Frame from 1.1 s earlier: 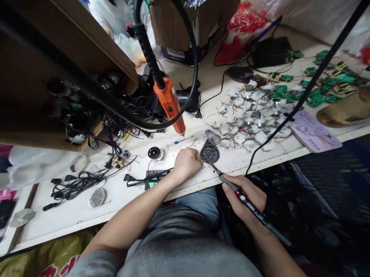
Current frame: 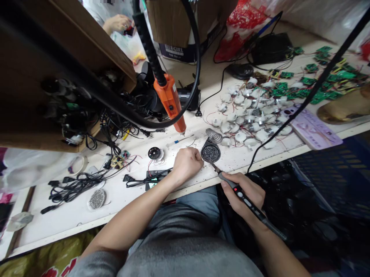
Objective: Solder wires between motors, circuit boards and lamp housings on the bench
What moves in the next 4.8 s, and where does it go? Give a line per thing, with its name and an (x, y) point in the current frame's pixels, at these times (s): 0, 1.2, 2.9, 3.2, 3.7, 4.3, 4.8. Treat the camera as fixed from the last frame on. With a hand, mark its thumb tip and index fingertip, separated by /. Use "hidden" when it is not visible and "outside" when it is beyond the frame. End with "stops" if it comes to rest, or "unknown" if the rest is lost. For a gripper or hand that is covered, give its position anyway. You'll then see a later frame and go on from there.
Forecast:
soldering iron: (242, 196) (245, 193) (238, 183) (236, 182) (209, 210) (150, 207) (153, 202)
black power cord: (140, 182) (135, 183) hidden (70, 204) (90, 200) stops
left hand: (197, 161)/(201, 164) (190, 165)/(192, 168) unknown
right hand: (224, 180)/(221, 176) (230, 181)/(226, 176) (222, 169)/(226, 165) (221, 168)/(226, 164) (193, 188)/(193, 177) (142, 195)/(137, 191) (148, 194)/(140, 190)

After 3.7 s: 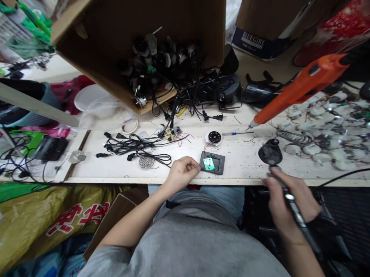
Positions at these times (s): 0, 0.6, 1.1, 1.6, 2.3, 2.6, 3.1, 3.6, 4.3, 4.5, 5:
soldering iron: (290, 202) (219, 180) (224, 177) (220, 177) (325, 213) (336, 204) (331, 189) stops
black power cord: (151, 157) (151, 158) (152, 158) (153, 159) (201, 145) (210, 148) (216, 146) (216, 144) (216, 144) (214, 144) (213, 144)
left hand: (198, 168)/(198, 170) (203, 172)/(201, 172) (203, 170)/(201, 172) (205, 169)/(200, 174) (260, 137)/(256, 142) (267, 150)/(269, 155) (266, 147)/(270, 150) (267, 148)/(271, 150) (267, 147)/(272, 150) (267, 148)/(271, 151) (265, 149)/(269, 152)
right hand: (266, 177)/(269, 167) (206, 168)/(206, 162) (213, 168)/(212, 162) (208, 168)/(207, 162) (301, 190)/(306, 182) (310, 184)/(316, 175) (308, 172)/(306, 166) stops

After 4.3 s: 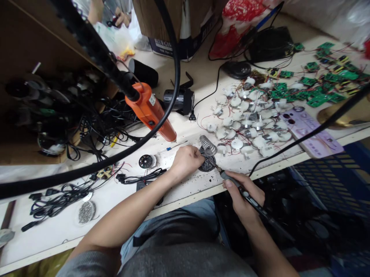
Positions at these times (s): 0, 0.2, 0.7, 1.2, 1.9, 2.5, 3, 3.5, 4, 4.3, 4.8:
soldering iron: (246, 194) (247, 194) (246, 194) (243, 193) (243, 191) (242, 191) (243, 192) (242, 191) (243, 203) (222, 235) (168, 242)
black power cord: (140, 178) (140, 179) (139, 179) (137, 181) (138, 178) (139, 178) (138, 178) (137, 178) (113, 197) (86, 215) (10, 248)
left hand: (199, 158)/(200, 162) (199, 158)/(200, 162) (198, 160)/(200, 164) (195, 160)/(197, 164) (196, 159)/(198, 164) (196, 160)/(197, 164) (194, 158)/(196, 161) (195, 158)/(197, 162) (177, 171)/(176, 177) (155, 183)/(154, 189) (77, 216)/(80, 220)
right hand: (228, 179)/(225, 173) (227, 179)/(225, 173) (228, 179)/(226, 173) (224, 179)/(222, 173) (223, 177)/(221, 171) (225, 177)/(221, 172) (225, 177)/(222, 171) (224, 177)/(220, 172) (223, 188)/(219, 182) (204, 210)/(197, 203) (162, 220)/(149, 218)

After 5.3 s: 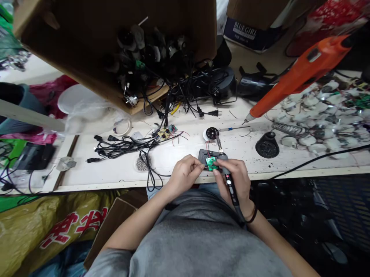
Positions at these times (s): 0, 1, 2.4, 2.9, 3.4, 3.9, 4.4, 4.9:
soldering iron: (229, 180) (246, 192) (251, 211) (255, 215) (253, 207) (251, 207) (257, 209) (258, 209)
right hand: (215, 170)/(216, 160) (229, 180)/(228, 172) (234, 194)/(226, 187) (237, 196)/(229, 188) (236, 192)/(228, 184) (234, 192)/(227, 185) (239, 193)/(232, 185) (240, 192)/(233, 185)

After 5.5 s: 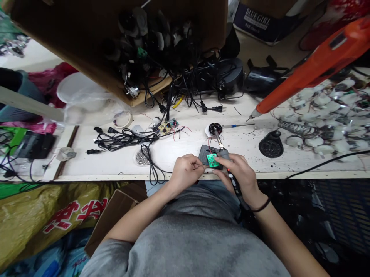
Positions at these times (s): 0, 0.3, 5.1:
black power cord: (152, 165) (151, 164) (108, 145)
small green circuit board: (213, 160) (212, 161) (82, 159)
left hand: (203, 166)/(202, 170) (202, 166)/(202, 170) (40, 158)/(48, 155)

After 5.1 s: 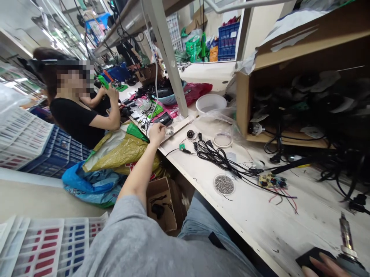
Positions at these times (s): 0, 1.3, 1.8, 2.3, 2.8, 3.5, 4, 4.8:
soldering iron: hidden hidden outside hidden hidden hidden (338, 197) outside
black power cord with wired parts: hidden hidden (294, 127) (315, 101) (303, 106) outside (258, 153) (255, 148)
left hand: (165, 129)/(167, 129) (180, 119)/(177, 116) (295, 138)/(294, 137) (350, 67)/(338, 75) (357, 52)/(358, 64) outside (250, 144)/(247, 148) (313, 156)/(314, 157)

